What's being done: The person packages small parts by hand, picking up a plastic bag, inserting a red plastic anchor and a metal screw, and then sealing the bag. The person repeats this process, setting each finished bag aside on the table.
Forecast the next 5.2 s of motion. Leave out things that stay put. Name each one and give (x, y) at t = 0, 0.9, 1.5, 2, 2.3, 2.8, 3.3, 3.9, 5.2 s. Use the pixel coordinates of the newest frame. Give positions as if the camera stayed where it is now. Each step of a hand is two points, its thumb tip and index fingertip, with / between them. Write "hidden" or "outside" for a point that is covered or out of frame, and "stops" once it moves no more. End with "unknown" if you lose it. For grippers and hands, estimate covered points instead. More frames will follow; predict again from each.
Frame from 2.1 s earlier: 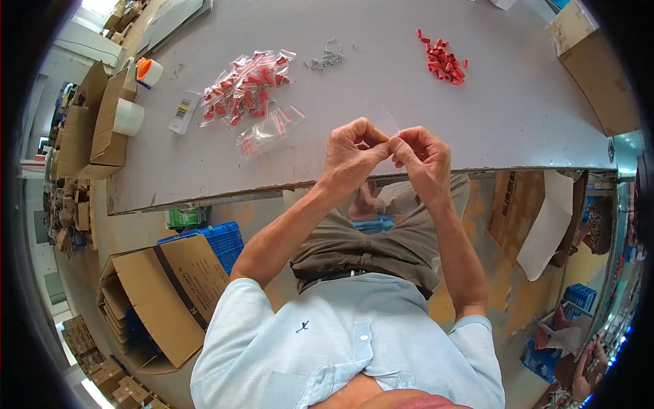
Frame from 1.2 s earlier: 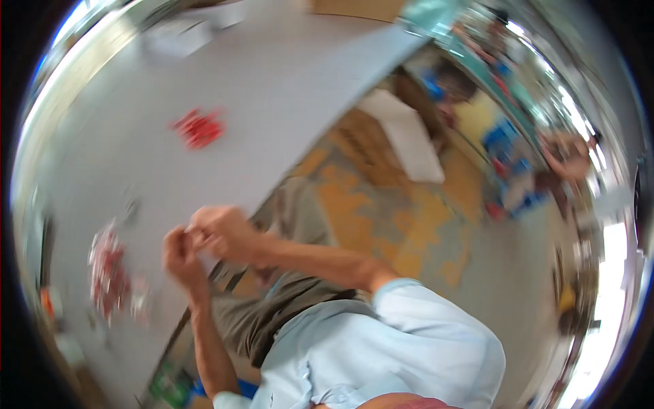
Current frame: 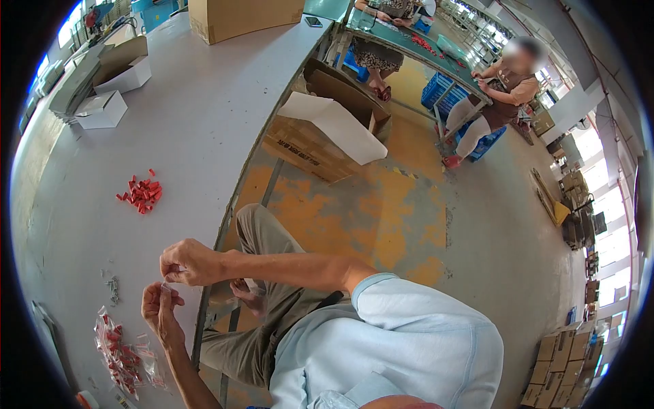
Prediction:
small clear zip bag: (167, 287) (156, 281) (149, 283) (146, 283) (144, 281) (144, 277) (138, 285) (120, 294) (131, 287)
small metal screw: hidden hidden hidden (122, 278) (123, 275) hidden hidden (134, 276) (136, 284)
left hand: (163, 287)/(164, 284) (154, 292)/(152, 287) (150, 288)/(146, 288) (146, 288)/(144, 288) (144, 288)/(143, 287) (141, 285)/(141, 283) (138, 289)/(136, 285) (119, 301)/(118, 301) (132, 293)/(127, 292)
right hand: (171, 280)/(170, 274) (144, 258)/(138, 260) (115, 279)/(108, 285) (120, 276)/(119, 272) (122, 269)/(122, 266) (129, 271)/(129, 269) (129, 266)/(128, 265) (129, 271)/(132, 274) (131, 279)/(133, 278)

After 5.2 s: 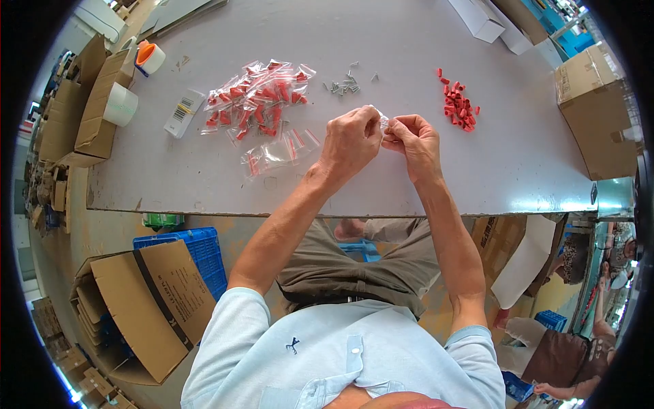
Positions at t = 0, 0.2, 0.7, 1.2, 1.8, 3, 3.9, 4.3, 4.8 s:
red plastic anchor: hidden hidden hidden hidden hidden (410, 107) (385, 122) hidden hidden
right hand: (392, 120)/(392, 121) (390, 118)/(391, 120) (390, 118)/(390, 117) (384, 121)/(386, 118) (427, 126)/(426, 121) (405, 107)/(397, 100) (387, 124)/(394, 116) (385, 122)/(385, 120) (394, 94)/(400, 90)

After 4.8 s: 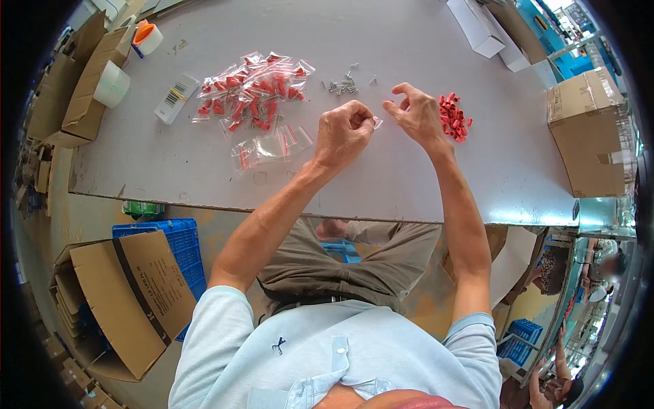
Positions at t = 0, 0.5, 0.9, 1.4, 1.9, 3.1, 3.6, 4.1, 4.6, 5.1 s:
small clear zip bag: (376, 123) (376, 123) (382, 129) (385, 138) (398, 145) (393, 170) (396, 160) (400, 165) (391, 165) (360, 131)
left hand: (371, 120)/(371, 118) (373, 119)/(372, 120) (378, 124)/(379, 120) (382, 127)/(381, 131) (395, 135)/(392, 136) (390, 157)/(386, 155) (388, 153)/(388, 150) (395, 157)/(398, 152) (396, 156)/(395, 152) (352, 120)/(357, 115)
right hand: (392, 100)/(398, 96) (387, 121)/(389, 117) (383, 127)/(387, 127) (395, 135)/(395, 128) (404, 140)/(404, 140) (407, 170)/(406, 164) (410, 168)/(412, 165) (407, 161)/(407, 159) (402, 162)/(402, 159) (390, 151)/(385, 140)

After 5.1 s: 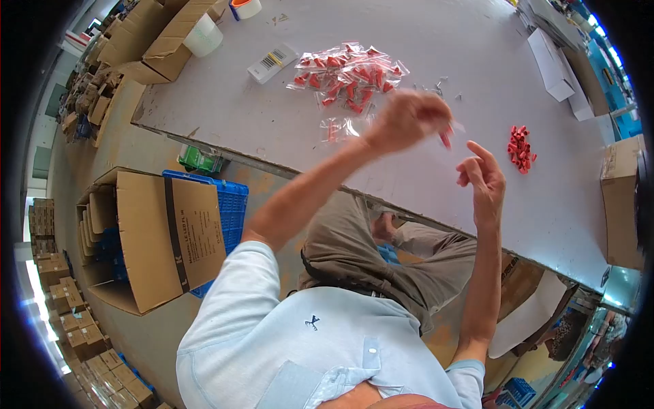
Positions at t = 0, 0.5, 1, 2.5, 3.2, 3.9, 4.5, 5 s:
small clear zip bag: (449, 133) (334, 58) hidden hidden hidden hidden hidden hidden
small clear zip bag: hidden hidden (416, 154) (469, 200) (461, 205) (462, 206) (462, 194) (461, 165)
left hand: (444, 122)/(449, 119) (343, 60)/(341, 48) (366, 170)/(375, 150) (460, 199)/(460, 195) (453, 205)/(452, 203) (460, 208)/(457, 207) (458, 190)/(456, 189) (454, 163)/(454, 160)
right hand: (468, 159)/(465, 149) (395, 145)/(389, 132) (425, 179)/(427, 159) (490, 211)/(499, 191) (466, 207)/(465, 204) (471, 204)/(463, 203) (463, 203)/(467, 202) (475, 174)/(476, 173)

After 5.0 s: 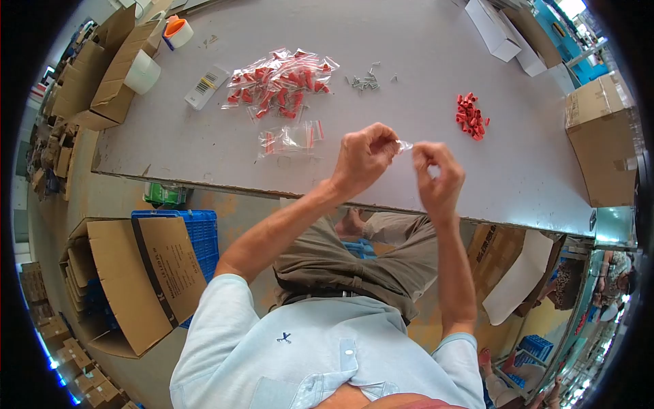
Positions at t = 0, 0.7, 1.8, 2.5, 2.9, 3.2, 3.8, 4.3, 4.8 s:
small clear zip bag: (403, 146) (404, 122) (379, 99) (389, 105) (395, 113) (397, 113) (390, 108) (395, 111) (400, 116)
small metal screw: (394, 79) (390, 78) (393, 106) (398, 116) hidden hidden hidden hidden hidden
small metal screw: (376, 64) (376, 64) (376, 64) (376, 64) (376, 64) (376, 64) (396, 86) (416, 110) (411, 124)
left hand: (395, 146)/(395, 143) (394, 120)/(394, 119) (374, 100)/(371, 97) (389, 114)/(389, 110) (391, 111)/(390, 109) (391, 110)/(388, 111) (383, 106)/(385, 107) (388, 110)/(389, 110) (395, 116)/(392, 114)
right hand: (418, 152)/(419, 150) (398, 77)/(390, 72) (397, 108)/(395, 108) (405, 115)/(401, 115) (402, 105)/(400, 106) (403, 101)/(400, 108) (377, 59)/(377, 63) (426, 116)/(421, 112) (411, 125)/(415, 120)

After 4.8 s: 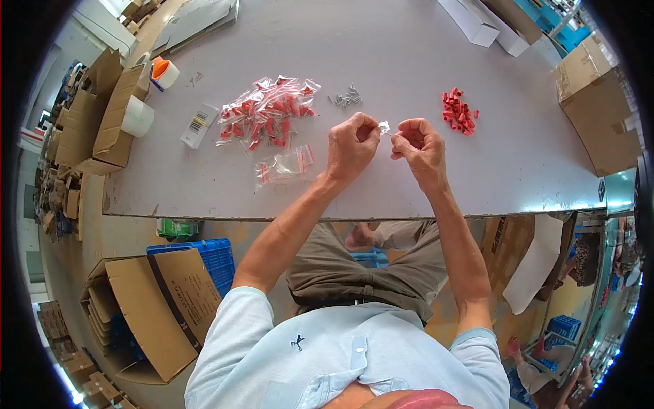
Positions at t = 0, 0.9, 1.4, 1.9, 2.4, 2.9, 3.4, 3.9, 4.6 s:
small clear zip bag: (383, 128) (386, 131) (424, 139) (424, 135) (426, 141) (422, 137) (427, 144) (425, 141) (433, 147)
small bunch of red plastic anchors: hidden hidden hidden (474, 134) (466, 142) (439, 151) (429, 151) (428, 146) hidden
left hand: (378, 128)/(376, 127) (377, 131)/(378, 130) (417, 139)/(418, 137) (418, 133)/(418, 133) (419, 139)/(419, 138) (416, 134)/(415, 134) (422, 140)/(422, 139) (421, 139)/(420, 139) (428, 148)/(428, 147)
right hand: (395, 135)/(398, 128) (434, 147)/(433, 143) (469, 137)/(478, 129) (463, 132)/(472, 131) (469, 142)/(473, 142) (443, 144)/(440, 140) (429, 140)/(430, 141) (434, 137)/(435, 143) (434, 147)/(439, 154)

